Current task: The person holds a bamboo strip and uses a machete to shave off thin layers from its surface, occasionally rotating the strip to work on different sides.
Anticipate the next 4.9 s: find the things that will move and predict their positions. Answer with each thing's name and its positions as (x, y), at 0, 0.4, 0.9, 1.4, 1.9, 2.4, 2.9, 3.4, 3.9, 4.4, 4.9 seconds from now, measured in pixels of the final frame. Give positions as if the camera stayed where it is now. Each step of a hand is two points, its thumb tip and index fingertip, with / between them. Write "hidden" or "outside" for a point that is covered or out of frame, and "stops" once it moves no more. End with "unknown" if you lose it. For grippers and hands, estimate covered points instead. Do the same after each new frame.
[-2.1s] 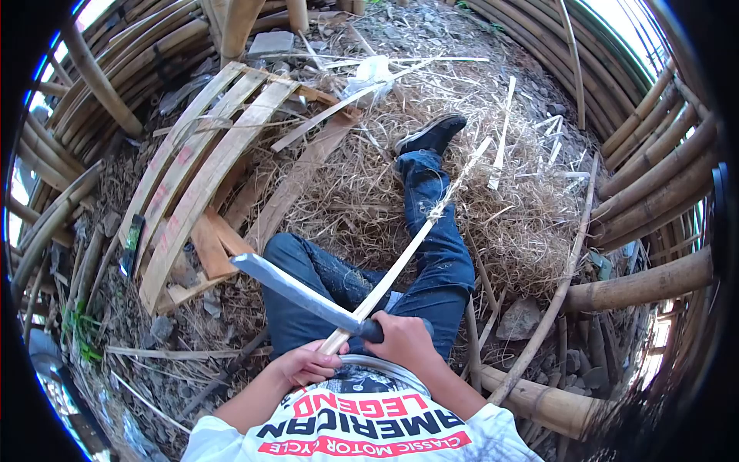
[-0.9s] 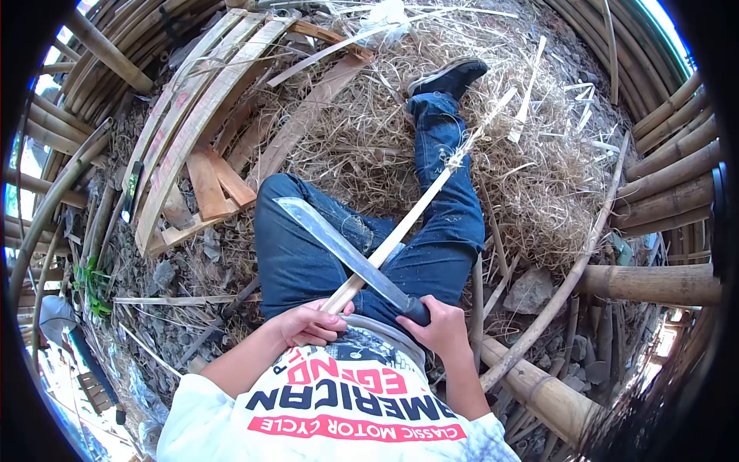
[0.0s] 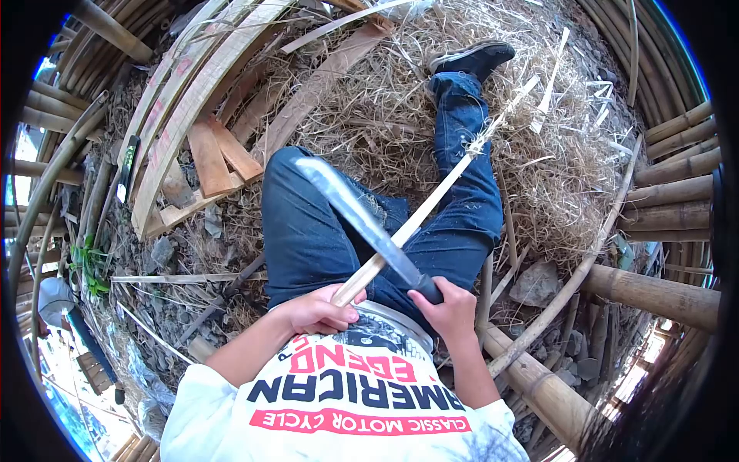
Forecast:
machete with black handle: (369, 228) (336, 240) (335, 241) (364, 221) (376, 216) (389, 204) (435, 179) (439, 172) (344, 215) (350, 211) (367, 187)
long pale bamboo strip: (439, 193) (436, 192) (437, 191) (437, 190) (445, 187) (450, 182) (450, 179) (447, 181) (439, 179) (438, 186) (439, 179)
left hand: (356, 315)/(354, 298) (356, 318)/(355, 296) (352, 317)/(354, 296) (350, 317)/(352, 295) (353, 319)/(352, 297) (356, 320)/(353, 295) (356, 323)/(351, 302) (350, 319)/(343, 299) (350, 297)/(341, 279) (346, 309)/(337, 292) (345, 304)/(337, 285)
right hand: (410, 289)/(432, 282) (391, 299)/(409, 291) (390, 301)/(410, 289) (404, 286)/(423, 283) (420, 274)/(437, 272) (427, 261)/(444, 262) (455, 237)/(466, 244) (444, 235)/(451, 249) (382, 273)/(407, 278) (395, 271)/(419, 276) (407, 253)/(426, 262)

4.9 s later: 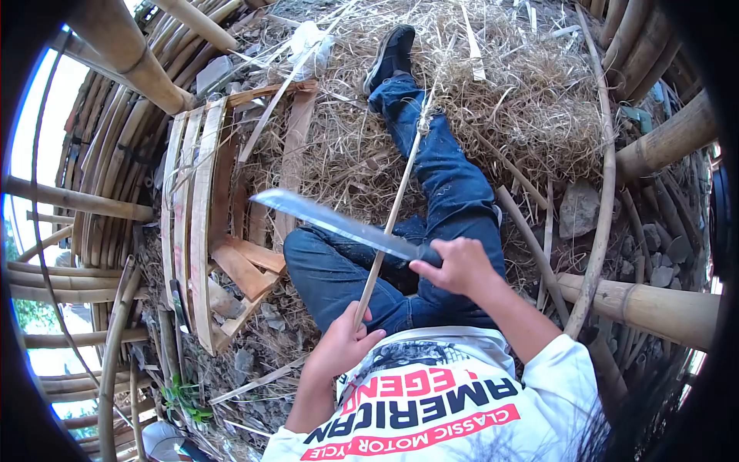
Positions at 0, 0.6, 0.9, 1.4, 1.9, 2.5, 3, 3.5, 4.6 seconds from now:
machete with black handle: (351, 229) (379, 180) (358, 198) (362, 183) (372, 170) (366, 184) (384, 174) (413, 150) (433, 137)
long pale bamboo strip: (403, 185) (411, 171) (413, 170) (414, 168) (412, 169) (407, 168) (404, 165) (404, 166) (411, 167)
right hand: (413, 262)/(441, 259) (434, 221)/(456, 224) (418, 238)/(443, 239) (419, 225)/(445, 225) (424, 213)/(451, 214) (427, 220)/(455, 215) (440, 207)/(468, 200) (450, 206)/(475, 203) (467, 182)/(491, 184)

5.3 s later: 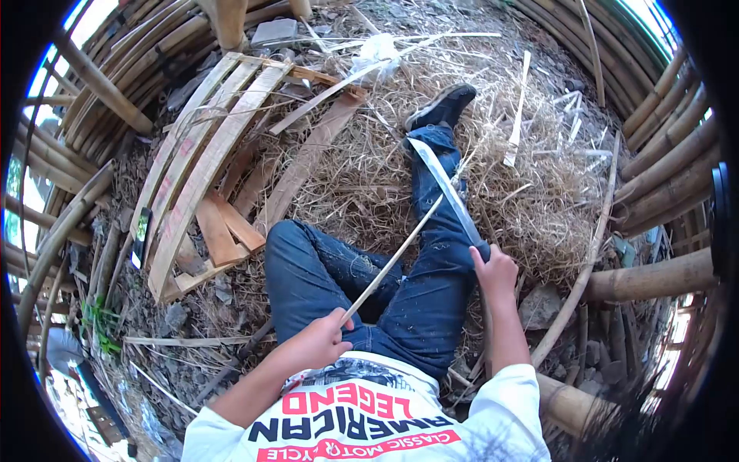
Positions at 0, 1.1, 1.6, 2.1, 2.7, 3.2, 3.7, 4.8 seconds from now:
machete with black handle: (453, 196) (469, 199) (334, 272) (338, 262) (334, 261) (415, 210) (392, 216) (380, 219)
long pale bamboo strip: (413, 234) (418, 221) (411, 228) (410, 229) (395, 238) (386, 244) (394, 249) (394, 246)
left hand: (349, 344)/(345, 325) (351, 319)/(334, 318) (343, 327)/(324, 318) (341, 320)/(328, 320) (333, 319)/(320, 321) (322, 334)/(310, 335) (326, 344)/(311, 341) (303, 338)/(287, 321)
right hand: (470, 246)/(489, 257) (470, 265)/(472, 276) (382, 328)/(399, 329) (387, 315)/(409, 315) (383, 313)/(408, 312) (433, 276)/(443, 286) (417, 272)/(431, 285) (420, 269)/(444, 274)

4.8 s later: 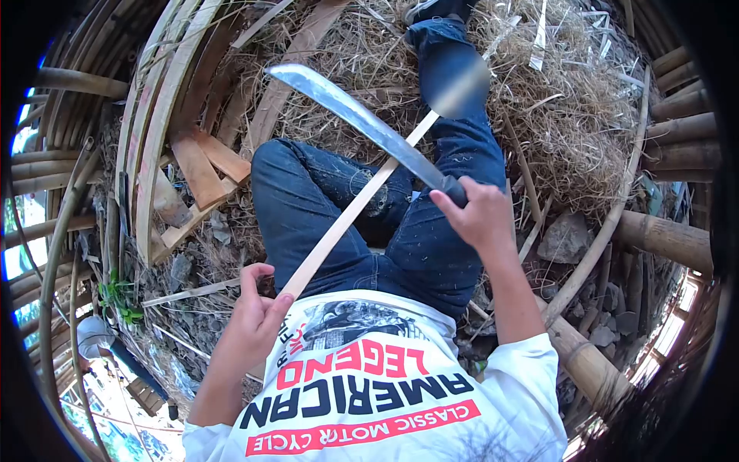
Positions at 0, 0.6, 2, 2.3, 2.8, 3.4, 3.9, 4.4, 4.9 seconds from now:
machete with black handle: (375, 127) (440, 103) (456, 91) (467, 101) (446, 118) (459, 139) (392, 168) (305, 228) (308, 232)
long pale bamboo strip: (395, 161) (398, 166) (393, 157) (387, 160) (395, 169) (403, 168) (395, 165) (413, 176) (412, 180)
left hand: (285, 292)/(268, 270) (290, 302)/(279, 282) (294, 290)/(286, 280) (303, 294)/(290, 281) (316, 329)/(302, 306) (332, 318)/(324, 306) (316, 306)/(289, 272) (353, 328)/(344, 300) (355, 326)/(354, 292)
right hand: (432, 190)/(463, 196) (460, 167)/(489, 180) (475, 172)/(480, 173) (467, 193)/(472, 192) (461, 207)/(467, 204) (450, 235)/(460, 233) (416, 261)/(428, 253) (368, 312)/(387, 287) (360, 315)/(387, 298)

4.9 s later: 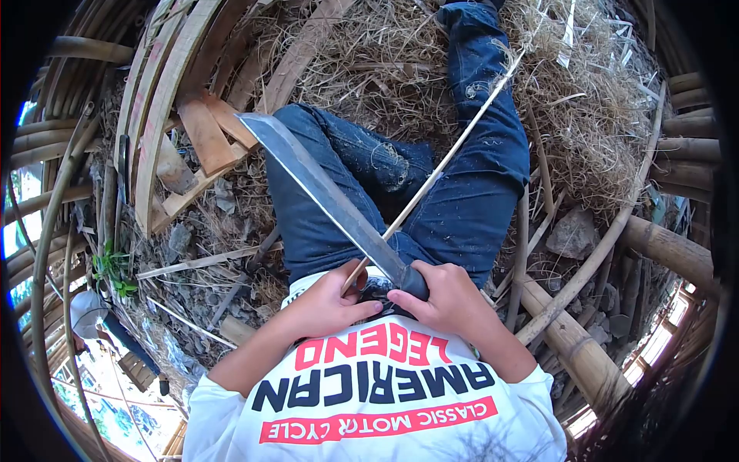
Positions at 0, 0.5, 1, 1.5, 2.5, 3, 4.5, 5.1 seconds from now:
machete with black handle: (335, 202) (323, 209) (348, 188) (352, 184) (369, 171) (391, 149) (429, 142) (425, 146)
left hand: (380, 306)/(377, 270) (385, 303)/(382, 271) (385, 304)/(366, 288) stops
right hand: (388, 295)/(413, 278) (381, 295)/(407, 276) (404, 275)/(433, 263) (407, 269)/(439, 259) (419, 254)/(447, 252) (432, 238)/(455, 237) (470, 222)/(489, 233) (471, 231)/(490, 245)

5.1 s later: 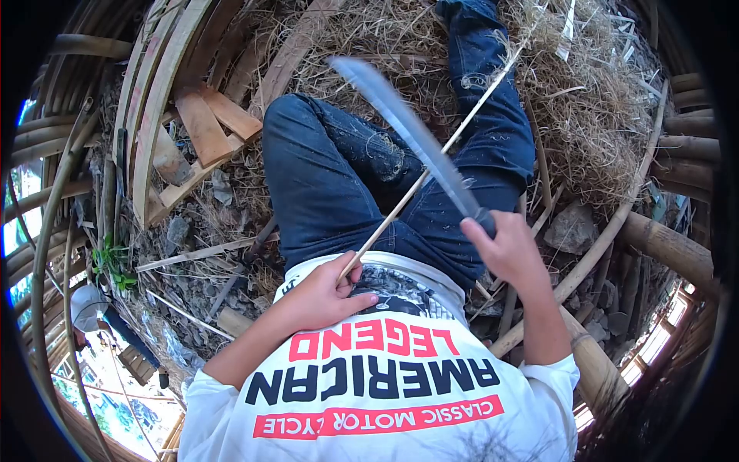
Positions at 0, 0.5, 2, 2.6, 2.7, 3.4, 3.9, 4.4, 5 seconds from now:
machete with black handle: (418, 135) (465, 111) (387, 131) (378, 164) (343, 197) (331, 200) (357, 165) (359, 184) (490, 114)
long pale bamboo strip: (447, 147) (446, 147) (440, 141) (437, 152) (438, 151) (430, 148) (434, 151) (448, 153) (451, 167)
left hand: (378, 298)/(356, 281) (374, 301)/(353, 280) (366, 296)/(353, 272) (376, 295)/(356, 276) (377, 296)/(357, 276) (363, 297)/(352, 271) (377, 294)/(364, 273) (383, 283)/(364, 269) (368, 292)/(354, 279)
right hand: (464, 221)/(484, 236) (494, 184)/(508, 207) (427, 214)/(453, 212) (427, 242)/(464, 249) (408, 262)/(447, 262) (404, 253)/(435, 251) (411, 235)/(443, 244) (420, 250)/(456, 250) (511, 173)/(523, 195)

